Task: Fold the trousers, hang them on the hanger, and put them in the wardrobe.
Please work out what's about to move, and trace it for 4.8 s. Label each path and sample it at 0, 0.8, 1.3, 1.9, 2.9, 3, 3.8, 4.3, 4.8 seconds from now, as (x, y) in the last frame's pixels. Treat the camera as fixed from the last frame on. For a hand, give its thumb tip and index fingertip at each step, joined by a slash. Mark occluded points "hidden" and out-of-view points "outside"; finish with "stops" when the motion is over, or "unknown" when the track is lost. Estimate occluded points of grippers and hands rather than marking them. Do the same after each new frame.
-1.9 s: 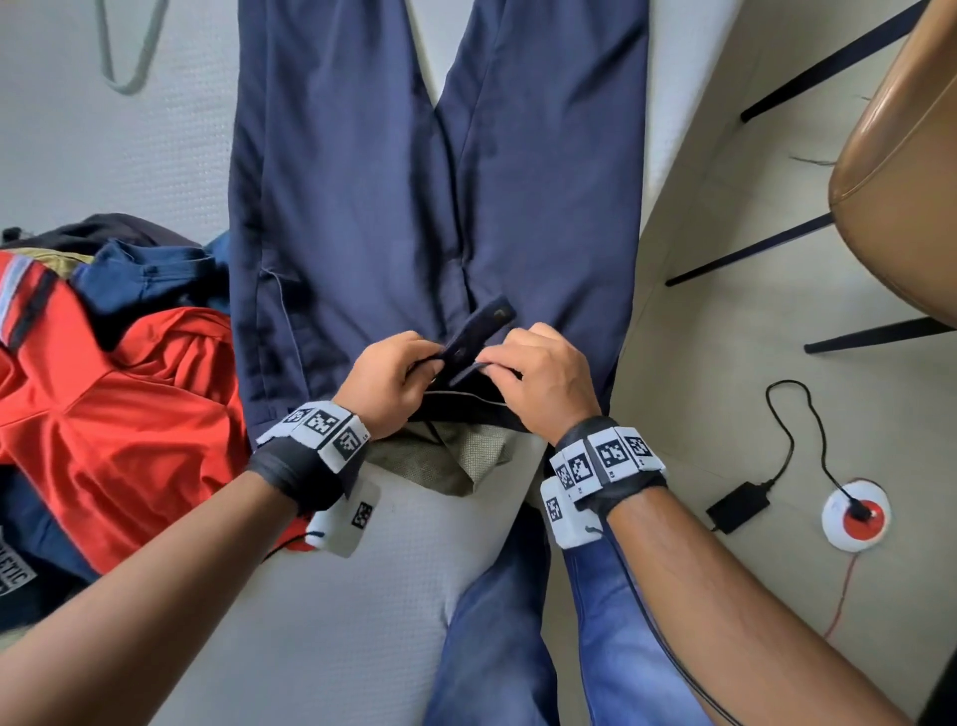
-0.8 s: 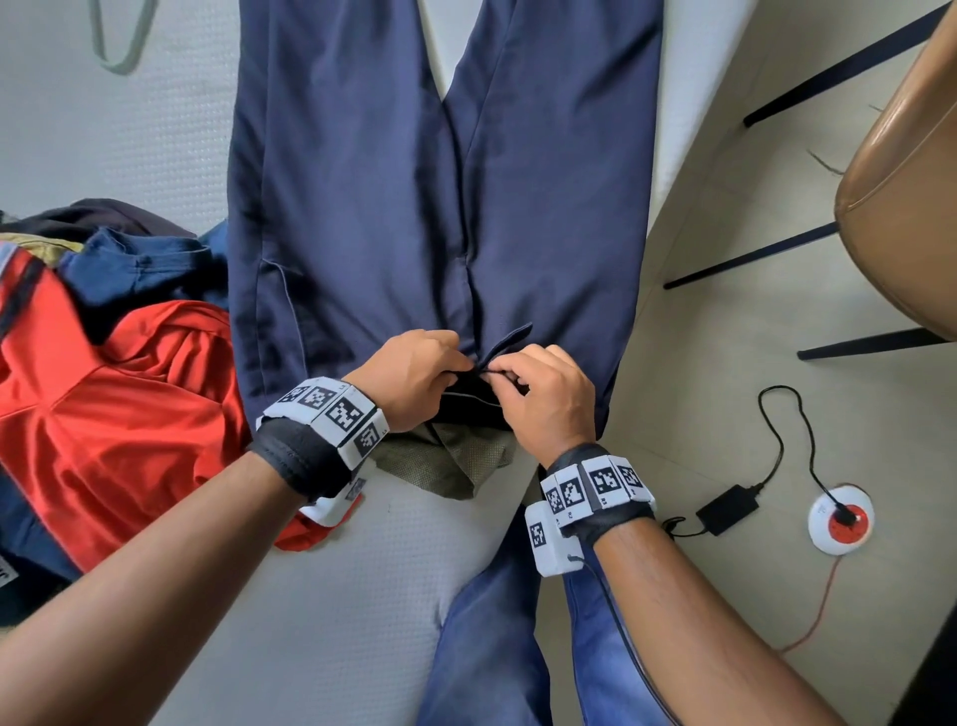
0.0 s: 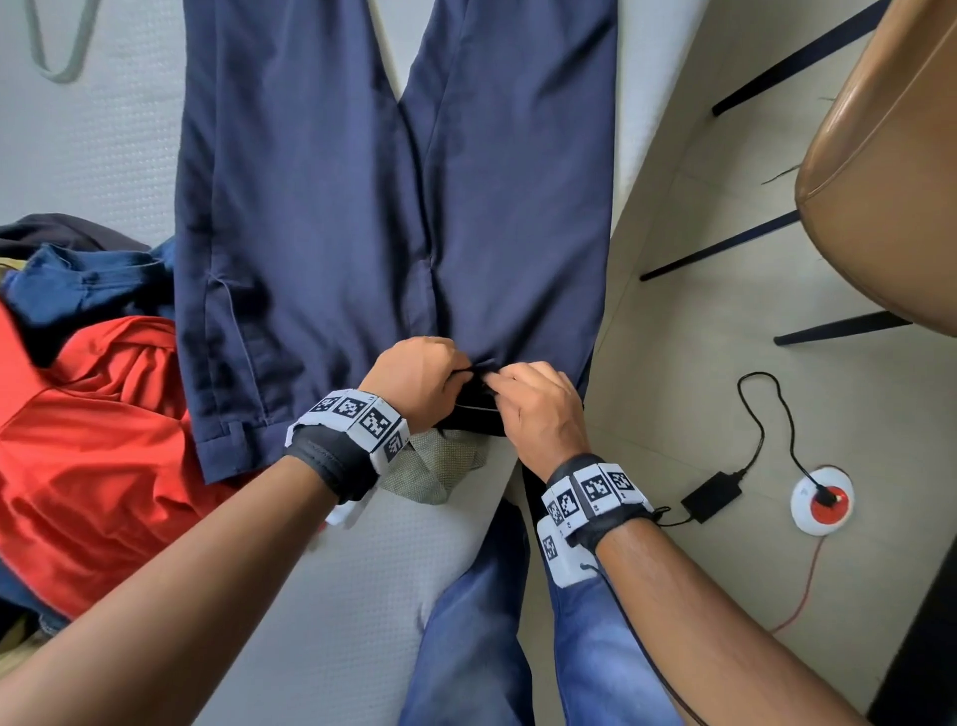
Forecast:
navy trousers: (401, 202) (400, 206) (400, 207) (402, 202) (391, 170) (369, 169) hidden hidden hidden
left hand: (469, 372)/(461, 384) (462, 362)/(459, 372) (458, 393)/(485, 362) (378, 439)/(403, 381) (188, 553)/(199, 472) (171, 543)/(187, 448) (192, 122)/outside unknown
right hand: (504, 389)/(485, 378) (488, 369)/(489, 364) (493, 387)/(488, 375) (544, 443)/(533, 388) (643, 462)/(635, 394) (640, 436)/(623, 358) (360, 537)/(530, 236) unknown

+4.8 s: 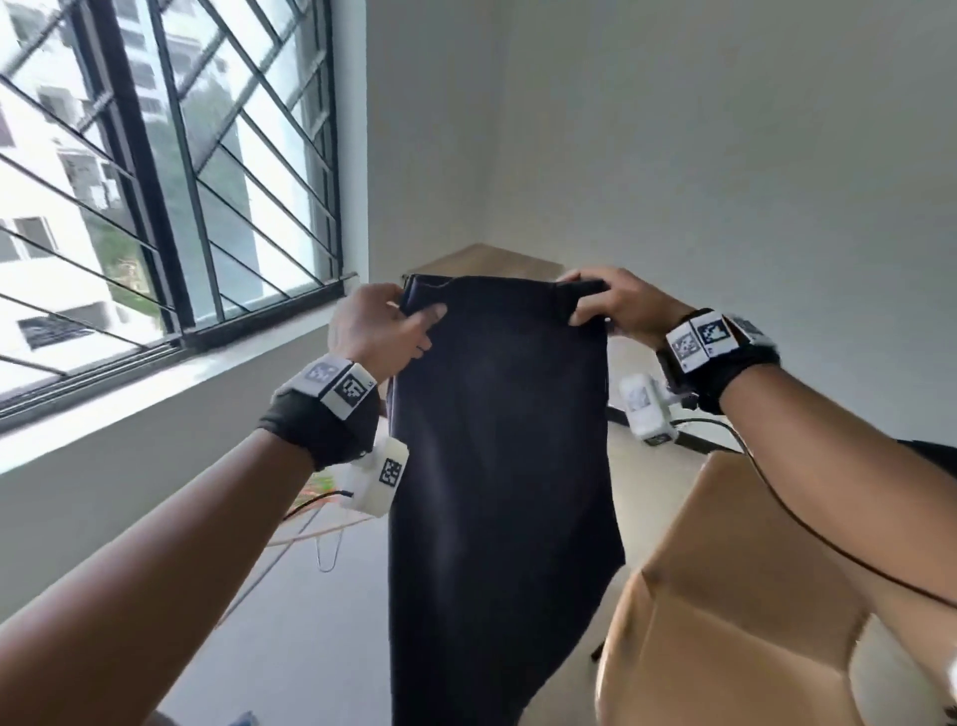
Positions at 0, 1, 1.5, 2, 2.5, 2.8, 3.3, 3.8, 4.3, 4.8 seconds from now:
navy trousers: (501, 479) (498, 376) (436, 705) (461, 618) (456, 569) (456, 579) (455, 572) (438, 645) (451, 612) (449, 617)
left hand: (441, 304)/(424, 316) (438, 366)/(437, 358) outside (405, 609)/(398, 613) (434, 593)/(430, 578) (405, 705)/(421, 646) (409, 669)/(419, 660) (379, 709)/(379, 713) (425, 571)/(420, 551) (440, 622)/(431, 595)
right hand: (570, 323)/(548, 298) (554, 366)/(542, 342) outside (504, 623)/(492, 594) (477, 577)/(476, 561) (461, 703)/(452, 644) (497, 674)/(477, 650) outside/(478, 725) (488, 560)/(485, 550) (467, 606)/(477, 578)

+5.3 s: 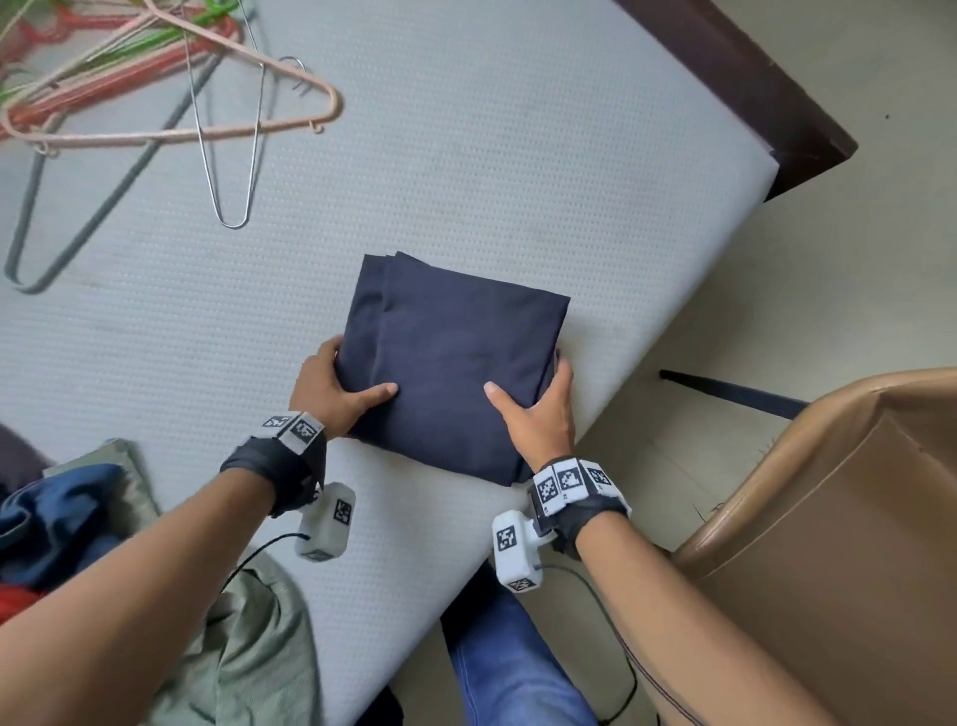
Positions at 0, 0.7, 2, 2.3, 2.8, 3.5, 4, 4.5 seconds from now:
navy trousers: (453, 367) (312, 383) (341, 380) (341, 380) (341, 380) (341, 380) (331, 381) (316, 382)
silver wire hanger: (232, 132) (232, 132) (232, 132) (232, 132) (194, 186) (264, 149) (337, 189) (269, 245)
pale pink plastic hanger: (172, 87) (172, 87) (172, 87) (172, 87) (172, 87) (165, 230) stops
left hand: (400, 385)/(345, 338) (279, 475)/(219, 439) (344, 346)/(260, 294) (346, 349)/(262, 294) (344, 350)/(261, 294) (292, 348)/(246, 307) (285, 333)/(282, 325) (266, 341)/(261, 344)
right hand: (489, 385)/(550, 350) (401, 337)/(399, 279) (275, 229)/(310, 221) (293, 218)/(324, 217) (284, 221)/(269, 224) (389, 122)/(357, 134) (455, 223)/(454, 220) (418, 241)/(407, 257)

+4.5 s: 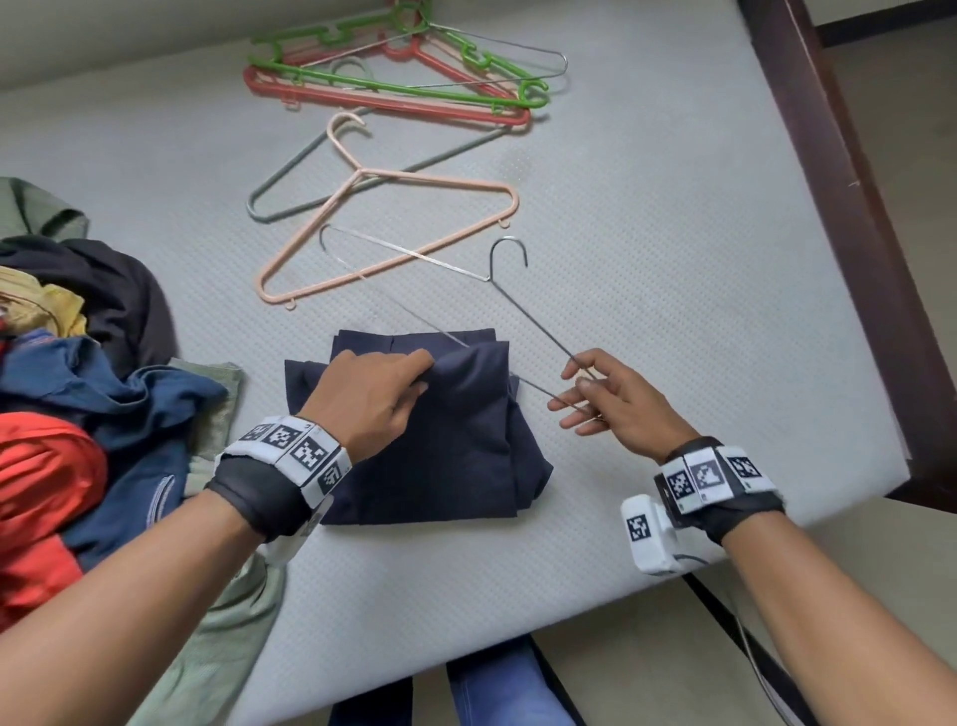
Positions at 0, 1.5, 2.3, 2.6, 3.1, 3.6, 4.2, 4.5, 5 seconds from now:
navy trousers: (426, 431) (431, 417) (418, 384) (408, 397) outside hidden hidden hidden hidden
silver wire hanger: (464, 307) (431, 491) (424, 503) (402, 467) outside hidden hidden hidden hidden
left hand: (418, 383)/(414, 385) (387, 351)/(366, 356) (396, 481)/(347, 490) (364, 473)/(324, 498) unknown
right hand: (581, 375)/(564, 382) (580, 487)/(586, 497) (542, 487)/(531, 491) (537, 475)/(524, 499) unknown

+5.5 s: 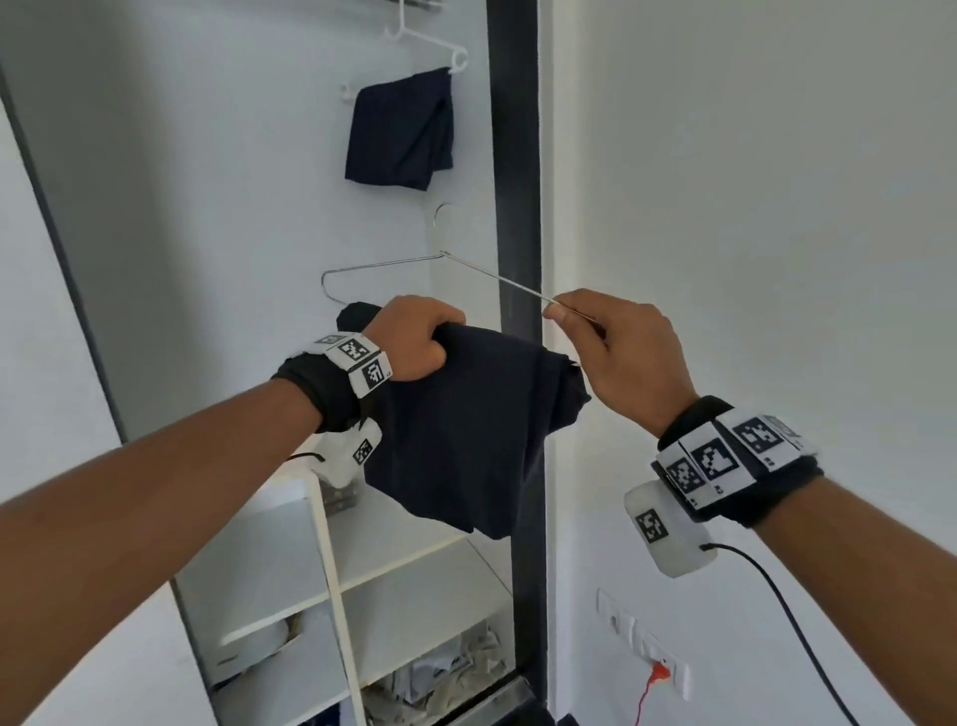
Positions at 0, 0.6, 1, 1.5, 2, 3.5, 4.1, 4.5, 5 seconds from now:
navy trousers: (464, 422) (352, 280) (371, 225) (377, 160) (375, 136) (385, 120) (372, 121) hidden hidden
silver wire hanger: (444, 287) (336, 187) (356, 140) (375, 82) (369, 61) (378, 57) (363, 69) hidden hidden
left hand: (431, 351)/(441, 354) (324, 241)/(343, 210) (356, 199)/(356, 154) (366, 125)/(360, 94) (391, 133)/(373, 91) (403, 130)/(388, 81) (407, 191)/(403, 161) (464, 334)/(469, 329) (521, 696)/(526, 712)
right hand: (561, 305)/(550, 323) (407, 199)/(412, 223) (410, 138)/(412, 156) (408, 70)/(407, 80) (401, 47)/(400, 50) (414, 47)/(417, 23) (419, 178)/(426, 183) (471, 345)/(475, 354) outside

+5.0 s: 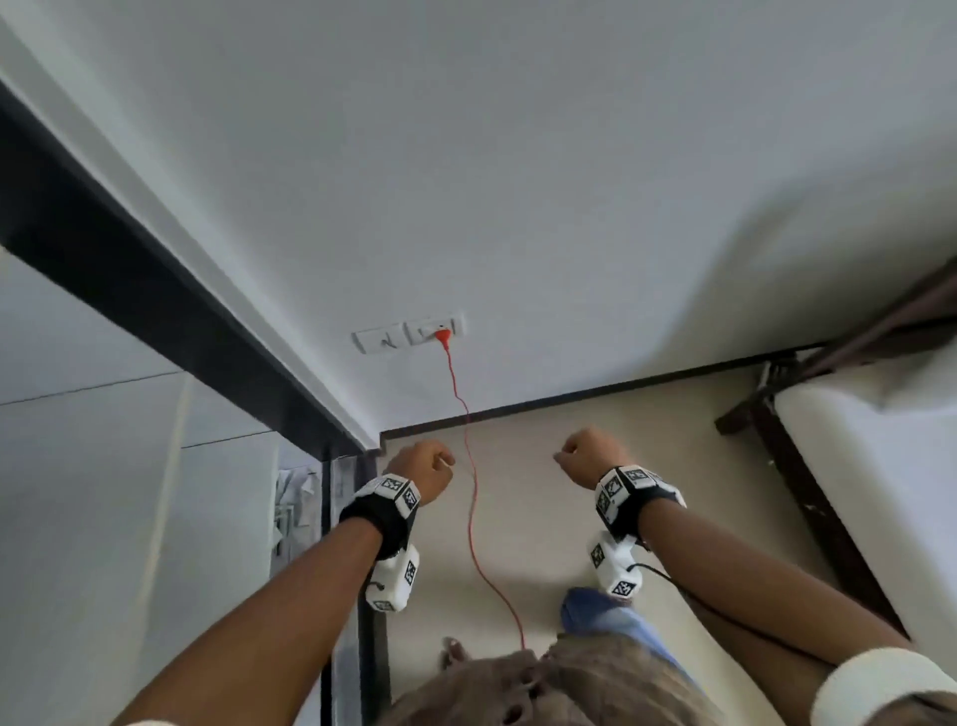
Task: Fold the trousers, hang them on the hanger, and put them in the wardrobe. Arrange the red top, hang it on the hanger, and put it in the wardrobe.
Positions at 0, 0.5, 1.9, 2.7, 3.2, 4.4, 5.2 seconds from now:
left hand: (441, 469)/(455, 470) (726, 427)/(727, 429) outside outside outside outside unknown
right hand: (554, 458)/(558, 465) (878, 491)/(865, 495) outside outside outside unknown

